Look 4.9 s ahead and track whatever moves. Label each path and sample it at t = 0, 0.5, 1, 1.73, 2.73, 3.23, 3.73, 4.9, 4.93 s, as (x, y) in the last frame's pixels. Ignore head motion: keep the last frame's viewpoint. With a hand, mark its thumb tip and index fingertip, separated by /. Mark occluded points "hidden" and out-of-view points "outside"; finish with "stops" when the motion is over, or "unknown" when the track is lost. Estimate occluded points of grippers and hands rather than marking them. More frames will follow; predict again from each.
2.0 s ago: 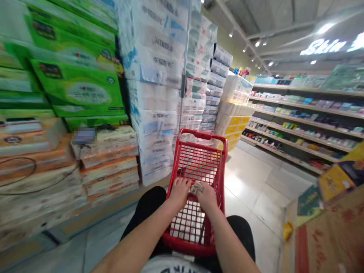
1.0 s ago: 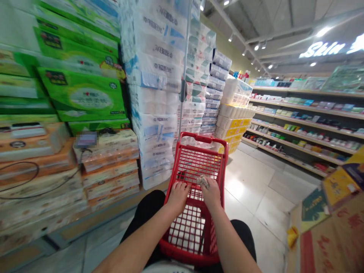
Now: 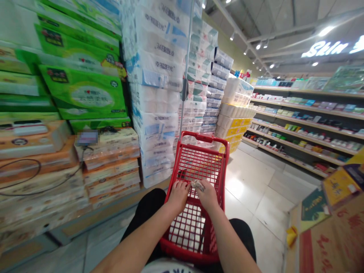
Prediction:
red shopping cart: (195, 189) (196, 189) (196, 190) (196, 189) (197, 192) (200, 194) hidden (197, 192) (197, 192)
crumpled whitish cleaning rag: (197, 185) (202, 184) (200, 187) (196, 193) (206, 188) (206, 188) hidden (198, 193) (198, 194)
right hand: (199, 187)/(196, 185) (202, 186)/(199, 183) (199, 187)/(198, 187) (197, 193)/(195, 194) (208, 256)/(197, 250) unknown

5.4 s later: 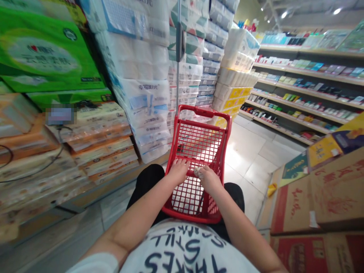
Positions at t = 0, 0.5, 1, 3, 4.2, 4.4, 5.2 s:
red shopping cart: (197, 165) (208, 165) (225, 164) (233, 156) (234, 153) (234, 152) (230, 161)
crumpled whitish cleaning rag: (198, 173) (206, 171) (218, 169) (233, 160) (235, 160) (235, 159) (227, 162)
left hand: (187, 176)/(190, 163) (195, 173)/(201, 161) (210, 169)/(217, 159) (221, 165)/(228, 157) unknown
right hand: (203, 178)/(198, 176) (211, 177)/(205, 174) (222, 175)/(216, 171) (231, 170)/(231, 156) unknown

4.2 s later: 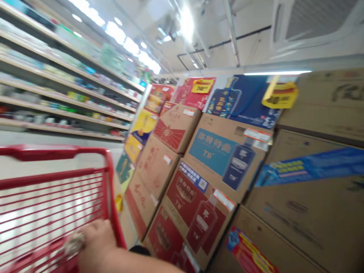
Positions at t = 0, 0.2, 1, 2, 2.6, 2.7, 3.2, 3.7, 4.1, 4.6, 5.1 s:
red shopping cart: (33, 269) (32, 267) outside outside hidden hidden outside hidden hidden hidden hidden

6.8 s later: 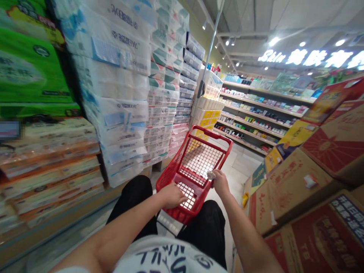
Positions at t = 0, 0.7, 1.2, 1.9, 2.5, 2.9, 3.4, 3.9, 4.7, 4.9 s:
red shopping cart: (192, 174) (198, 168) (199, 168) (198, 168) (201, 168) (202, 170) (204, 172) (204, 171) (200, 169) (199, 169)
crumpled whitish cleaning rag: (211, 175) (183, 182) (181, 184) (183, 183) (185, 176) (180, 181) (179, 183) (177, 181) (184, 182) (193, 180)
left hand: (188, 199)/(182, 200) (181, 184)/(177, 188) (177, 182)/(175, 186) (177, 182)/(174, 186) (173, 175)/(171, 177) (172, 177)/(172, 180) (171, 178)/(171, 180) (170, 175)/(170, 179) stops
right hand: (216, 179)/(210, 174) (186, 183)/(184, 179) (185, 182)/(182, 176) (187, 183)/(184, 175) (189, 178)/(186, 170) (184, 183)/(179, 174) (182, 193)/(175, 184) (181, 188)/(174, 184) (190, 186)/(184, 180) (199, 182)/(194, 176)

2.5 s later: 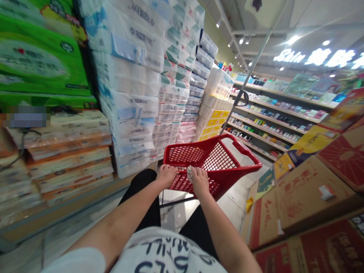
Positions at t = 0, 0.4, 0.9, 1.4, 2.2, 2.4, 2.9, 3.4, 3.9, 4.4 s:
crumpled whitish cleaning rag: (191, 174) (185, 177) (184, 180) (182, 178) (189, 179) (198, 178) (214, 171) (215, 174) (223, 175) (211, 177)
left hand: (178, 172)/(177, 173) (177, 173)/(177, 176) (177, 174)/(177, 176) (175, 171)/(175, 175) (174, 170)/(174, 174) (174, 169)/(174, 173) (173, 167)/(172, 170) (174, 166)/(174, 170) (178, 162)/(178, 167) (180, 162)/(178, 166)
right hand: (194, 176)/(191, 167) (189, 180)/(185, 171) (186, 189)/(180, 181) (186, 185)/(179, 180) (194, 183)/(189, 177) (204, 180)/(200, 175) (220, 174)/(216, 166) (222, 176)/(218, 168) (227, 178)/(225, 174) (215, 180)/(213, 176)

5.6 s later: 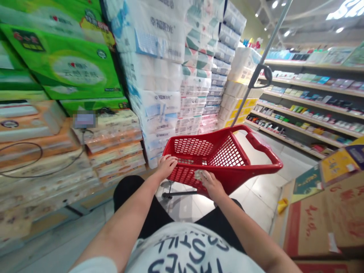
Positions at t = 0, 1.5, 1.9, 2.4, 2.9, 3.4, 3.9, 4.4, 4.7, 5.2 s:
crumpled whitish cleaning rag: (199, 175) (172, 176) (177, 182) (183, 177) (192, 179) (195, 176) (191, 178) (178, 178) (169, 179) (170, 177)
left hand: (176, 161)/(178, 163) (169, 163)/(174, 163) stops
right hand: (204, 183)/(199, 174) (173, 178)/(170, 176) (176, 182)/(176, 181) (183, 180)/(181, 178) (193, 181)/(191, 180) (198, 180)/(195, 177) (196, 181)/(191, 176) (182, 179)/(178, 175) (174, 178)/(172, 178) (171, 180)/(170, 179)

